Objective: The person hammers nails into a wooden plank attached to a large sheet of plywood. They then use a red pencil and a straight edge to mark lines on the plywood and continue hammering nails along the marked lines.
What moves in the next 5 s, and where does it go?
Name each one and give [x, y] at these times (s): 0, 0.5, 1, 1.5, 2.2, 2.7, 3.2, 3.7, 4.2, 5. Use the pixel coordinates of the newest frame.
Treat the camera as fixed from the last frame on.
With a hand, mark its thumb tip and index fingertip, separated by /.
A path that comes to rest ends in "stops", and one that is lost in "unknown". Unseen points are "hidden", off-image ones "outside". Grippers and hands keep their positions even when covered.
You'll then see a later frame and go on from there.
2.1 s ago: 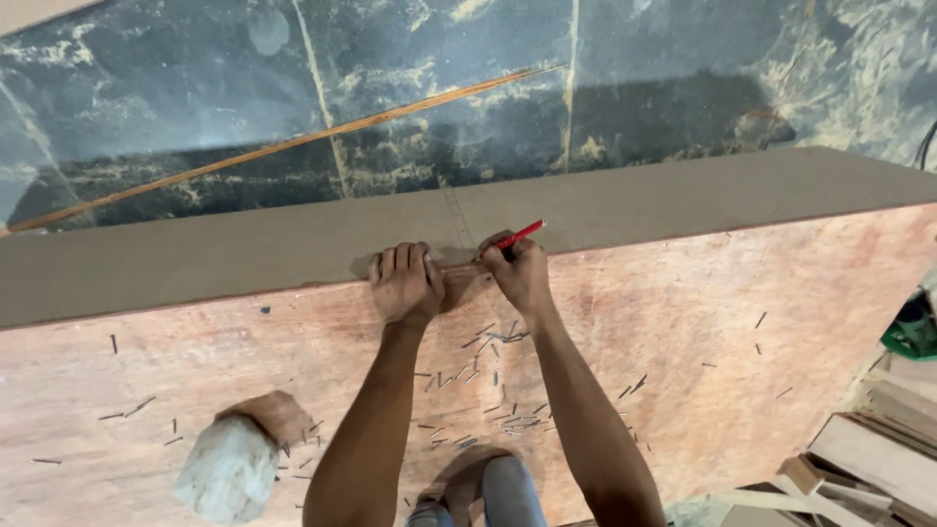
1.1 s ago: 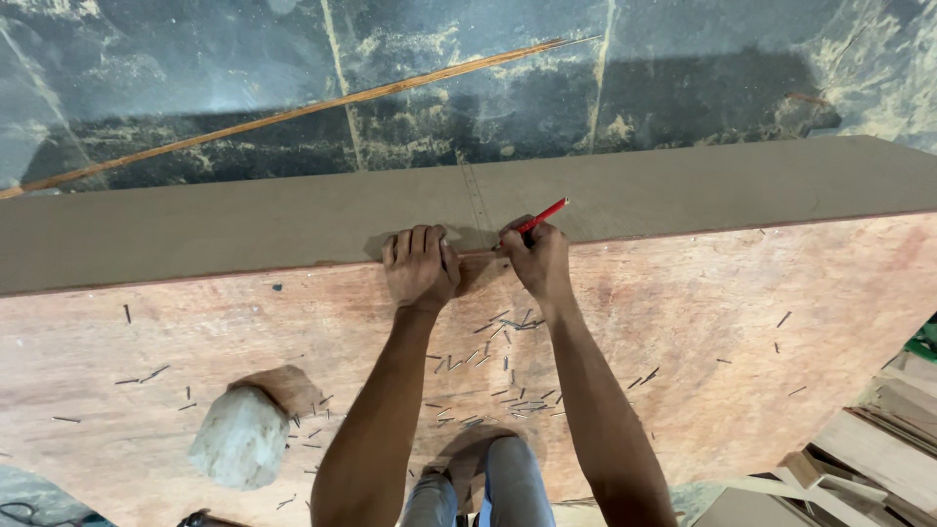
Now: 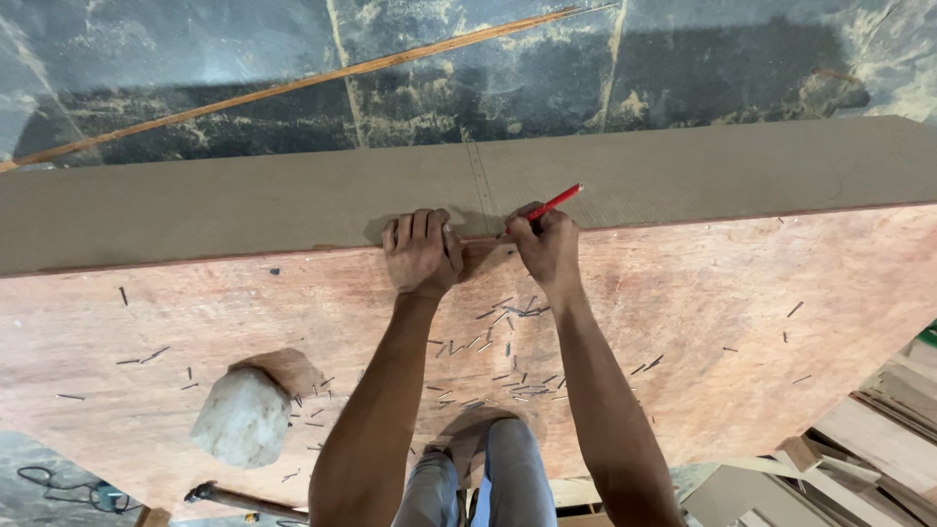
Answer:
red pencil: [546, 206] [544, 206] [567, 260] [546, 272] [540, 267] stops
right hand: [516, 218]/[511, 220] [516, 218]/[509, 220] [538, 248]/[529, 240] [521, 254]/[519, 246] [515, 254]/[514, 246] [513, 252]/[512, 244] [512, 253]/[509, 241] [509, 254]/[507, 243] [509, 248]/[506, 239] [515, 246]/[509, 234]

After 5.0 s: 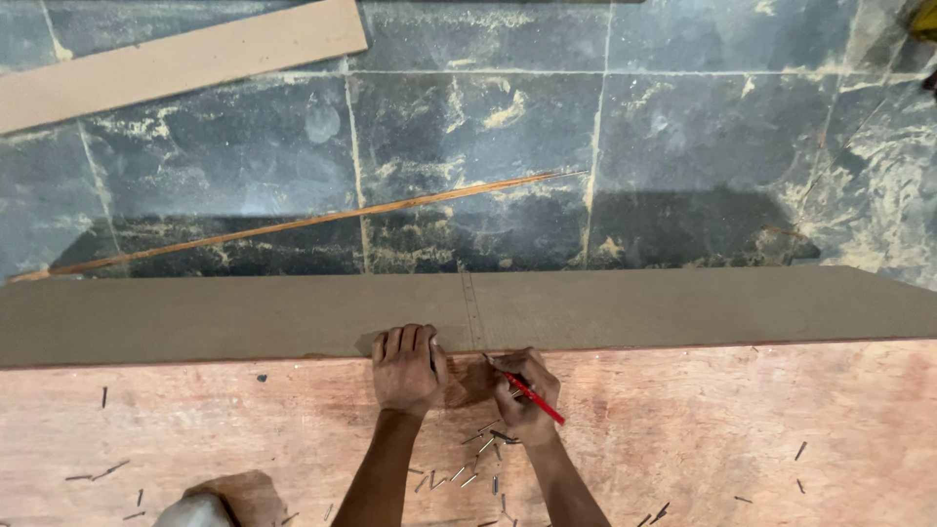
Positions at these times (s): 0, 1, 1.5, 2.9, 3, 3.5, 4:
red pencil: [529, 392] [534, 332] outside outside outside outside hidden
long brown straight-edge plank: hidden [55, 374] [55, 374] [91, 413] [81, 494] outside outside
left hand: [435, 341]/[431, 331] [450, 506]/[446, 499] outside outside outside outside outside
right hand: [505, 374]/[499, 361] [516, 327]/[516, 308] outside outside outside outside unknown

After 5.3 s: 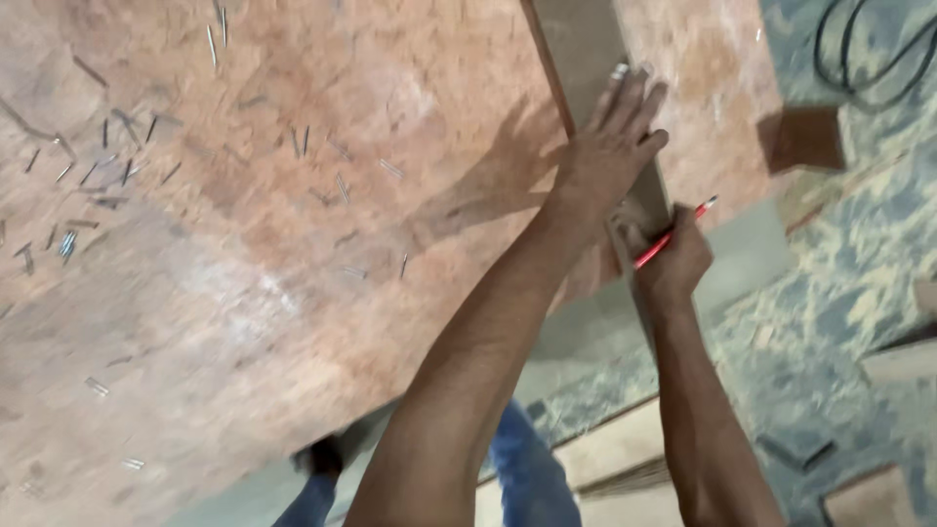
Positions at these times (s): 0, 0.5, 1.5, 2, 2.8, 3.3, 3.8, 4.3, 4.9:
red pencil: [675, 233] [564, 226] [181, 453] [519, 348] [686, 206] [517, 298] [300, 447] [303, 473] [836, 392]
long brown straight-edge plank: [608, 124] [461, 167] [75, 425] [405, 268] [673, 156] [443, 224] [188, 354] [162, 389] [788, 203]
left hand: [633, 187]/[669, 128] [506, 193]/[511, 131] [135, 434]/[86, 404] [377, 362]/[348, 333] [644, 94]/[666, 57] [461, 205]/[464, 179] [229, 376]/[232, 351] [198, 412]/[201, 387] [578, 90]/[578, 46]
right hand: [627, 229]/[666, 218] [514, 229]/[554, 210] [147, 454]/[165, 429] [476, 320]/[507, 307] [678, 209]/[693, 169] [503, 293]/[510, 261] [295, 442]/[284, 411] [298, 459]/[293, 435] [790, 338]/[795, 343]

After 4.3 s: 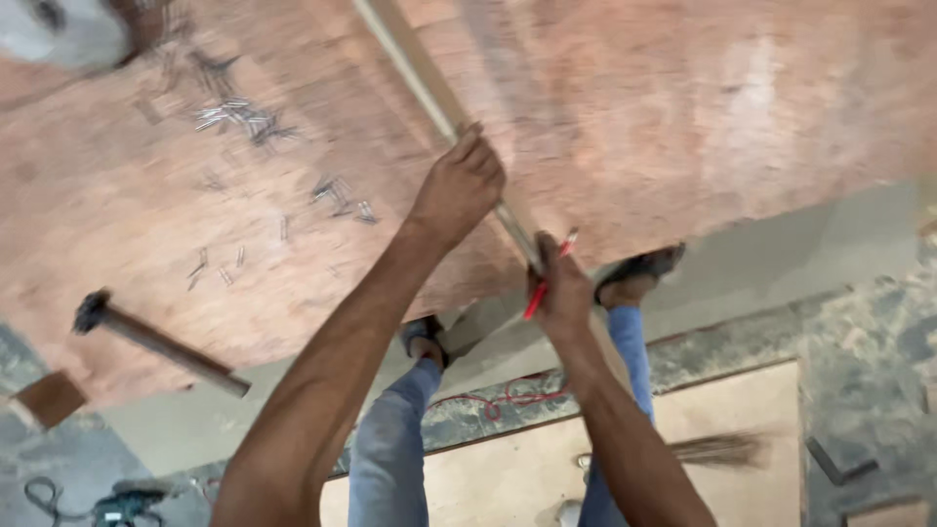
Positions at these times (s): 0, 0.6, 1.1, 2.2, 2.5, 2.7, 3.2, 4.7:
red pencil: [549, 277] outside outside [463, 255] [469, 275] [467, 276] [461, 265] [509, 336]
long brown straight-edge plank: [471, 154] outside [894, 84] [417, 153] [423, 153] [415, 134] [404, 130] [443, 225]
left hand: [488, 187]/[495, 167] outside [576, 117]/[575, 101] [445, 316]/[447, 308] [453, 305]/[455, 292] [447, 295]/[450, 286] [438, 284]/[440, 273] [441, 303]/[439, 297]
right hand: [548, 263]/[549, 239] outside [902, 170]/[889, 195] [442, 253]/[461, 231] [459, 287]/[470, 234] [455, 282]/[471, 227] [448, 272]/[459, 219] [496, 326]/[500, 310]

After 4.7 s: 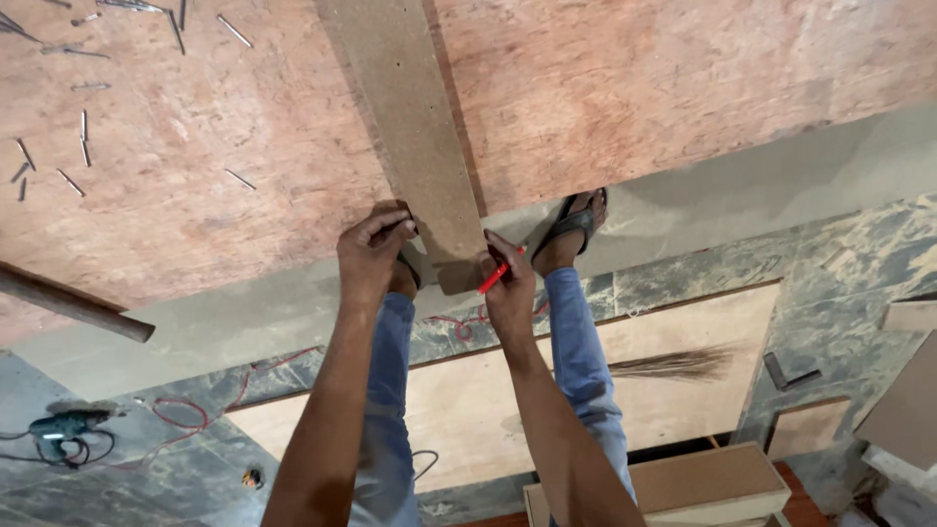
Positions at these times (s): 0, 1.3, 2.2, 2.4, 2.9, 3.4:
red pencil: [501, 271] [514, 264] outside outside outside outside
long brown straight-edge plank: [410, 110] [402, 80] outside outside outside outside
left hand: [409, 226]/[407, 217] [395, 65]/outside outside outside outside outside
right hand: [484, 257]/[489, 235] [496, 251]/[505, 245] outside outside outside outside

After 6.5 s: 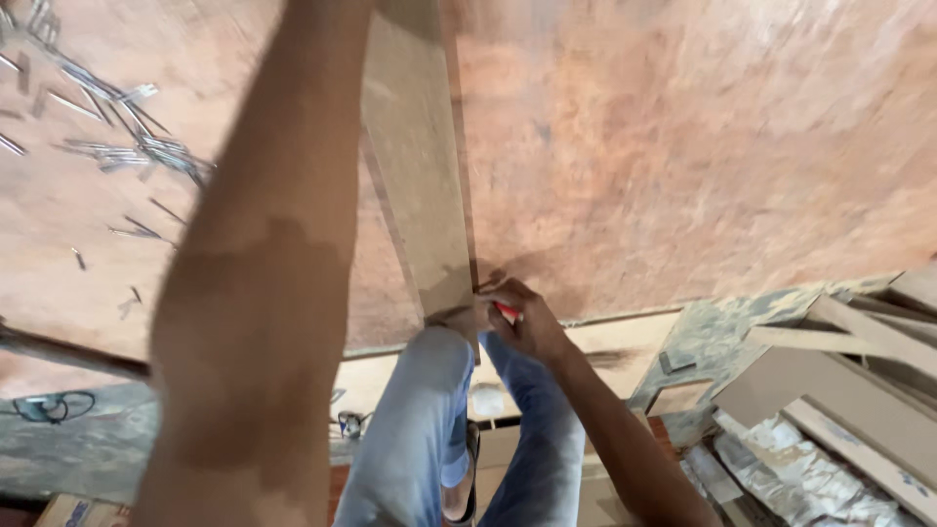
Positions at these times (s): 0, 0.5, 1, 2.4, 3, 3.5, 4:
red pencil: [505, 310] [536, 196] outside [709, 367] outside [582, 148] [583, 235]
long brown straight-edge plank: hidden outside outside [700, 277] [667, 489] stops
wooden-handled hammer: [61, 351] [61, 351] [61, 351] [61, 351] [61, 351] [61, 351] [64, 327]

